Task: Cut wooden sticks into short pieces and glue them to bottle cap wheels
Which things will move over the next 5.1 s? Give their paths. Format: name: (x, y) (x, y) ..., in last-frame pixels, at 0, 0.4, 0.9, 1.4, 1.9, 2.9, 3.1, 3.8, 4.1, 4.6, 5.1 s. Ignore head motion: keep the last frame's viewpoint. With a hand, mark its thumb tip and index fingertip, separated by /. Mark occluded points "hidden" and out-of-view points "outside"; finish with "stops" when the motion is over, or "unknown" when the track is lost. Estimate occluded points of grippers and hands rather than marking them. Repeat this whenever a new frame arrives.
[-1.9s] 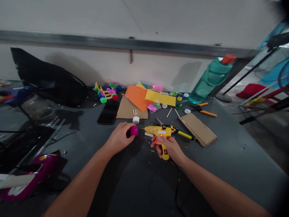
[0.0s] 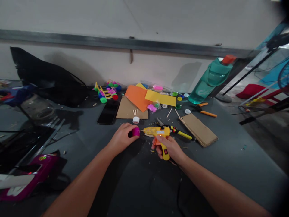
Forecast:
yellow hot glue gun: (160, 133) (160, 134) (159, 134) (159, 134) (160, 134) (160, 134) (160, 134) (221, 132) (205, 138) (204, 140) (204, 140)
short flat wooden stick piece: (149, 136) (149, 136) (149, 136) (149, 136) (149, 136) (149, 136) (149, 136) (149, 136) (149, 136) (147, 136) (144, 131)
right hand: (157, 136)/(154, 143) (156, 136)/(154, 146) (154, 135)/(156, 148) (154, 136)/(158, 147) (154, 137)/(158, 149) (157, 135)/(158, 146) (159, 134)/(159, 144) (214, 136)/(218, 133) (201, 140)/(206, 135) (150, 135)/(150, 135) (146, 131)/(147, 132)

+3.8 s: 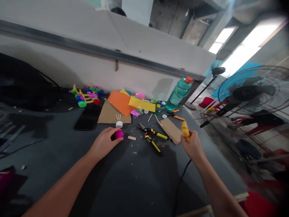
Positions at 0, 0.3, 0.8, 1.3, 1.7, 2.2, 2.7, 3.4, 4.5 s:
yellow hot glue gun: (186, 131) (176, 137) stops
right hand: (182, 134)/(185, 133) (174, 139)/(177, 135) (132, 139)/(133, 139) (129, 135)/(130, 135) (129, 136)/(130, 136) (129, 135)/(129, 136) (129, 136)/(128, 137) (128, 136)/(128, 136) (128, 133)/(129, 135)

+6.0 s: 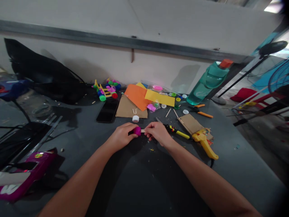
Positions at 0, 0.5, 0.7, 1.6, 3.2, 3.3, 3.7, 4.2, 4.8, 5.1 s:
yellow hot glue gun: (202, 139) (202, 139) (202, 139) (202, 139) hidden (203, 131) (190, 136) (195, 144) stops
right hand: (145, 131)/(145, 131) (145, 130)/(146, 131) (145, 130)/(145, 131) (147, 123)/(146, 128) unknown

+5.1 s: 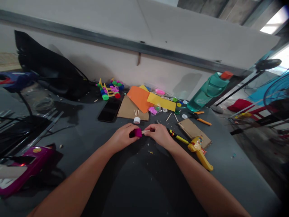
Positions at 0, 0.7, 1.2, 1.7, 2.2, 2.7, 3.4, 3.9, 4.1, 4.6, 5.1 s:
short flat wooden stick piece: (145, 132) (145, 132) (146, 132) (145, 133) (145, 133) (144, 132) (145, 132) (145, 132) (145, 132) (146, 130) (145, 126)
left hand: (138, 137)/(140, 131) (139, 137)/(141, 131) (138, 137)/(141, 131) (138, 138)/(141, 131) (138, 138)/(141, 130) (138, 138)/(141, 130) (138, 136)/(141, 129) (139, 137)/(141, 129) (139, 137)/(142, 129) (139, 135)/(141, 127) (138, 132)/(140, 124)
right hand: (145, 133)/(145, 132) (144, 132)/(144, 132) (146, 134)/(144, 129) (145, 133)/(143, 132) (145, 133)/(144, 132) (145, 133)/(143, 132) (146, 130)/(146, 133) (146, 130)/(147, 136) (146, 130)/(147, 136) (148, 124)/(146, 133) (147, 129)/(146, 129)

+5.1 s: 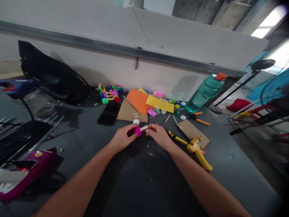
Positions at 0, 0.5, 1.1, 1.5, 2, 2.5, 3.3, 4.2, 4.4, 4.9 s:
yellow hot glue gun: (196, 148) (196, 148) (196, 148) (196, 148) (196, 148) (196, 148) (196, 148) (224, 146) (187, 141) (173, 139)
magenta bottle cap wheel: (138, 131) (140, 132) (141, 134) (142, 134) (142, 135) (139, 135) (136, 135) (138, 133) stops
left hand: (137, 134)/(139, 126) (139, 134)/(140, 127) (140, 137)/(140, 132) (139, 137)/(139, 133) (139, 137)/(140, 134) (139, 136)/(139, 129) stops
right hand: (146, 131)/(145, 131) (140, 138)/(142, 131) (143, 133)/(145, 132) (144, 132)/(145, 135) (144, 135)/(146, 135) (141, 140)/(145, 133) (158, 129)/(158, 120) (212, 151)/(212, 148) (182, 144)/(176, 151) (169, 139)/(166, 151)

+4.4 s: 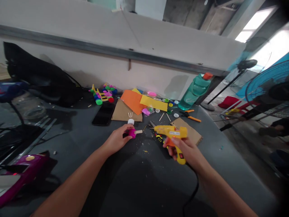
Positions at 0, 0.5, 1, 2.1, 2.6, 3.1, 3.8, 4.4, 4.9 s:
yellow hot glue gun: (174, 134) (163, 134) (162, 131) (153, 127) (154, 127) (153, 127) (152, 127) (159, 127) (161, 130)
magenta bottle cap wheel: (132, 133) (133, 133) (133, 134) (135, 138) (137, 138) (137, 138) hidden hidden hidden
left hand: (131, 136)/(135, 127) (132, 136)/(135, 128) (132, 136)/(136, 128) (137, 140)/(140, 134) (140, 140)/(140, 136) (139, 141)/(142, 133) (141, 137)/(144, 134) (138, 135)/(141, 134) (135, 133)/(138, 131)
right hand: (172, 139)/(167, 146) (162, 135)/(159, 147) (156, 135)/(155, 133) (144, 134)/(147, 133) (145, 134)/(147, 132) (145, 134)/(146, 134) (144, 133)/(145, 133) (152, 130)/(151, 133) (159, 130)/(156, 143)

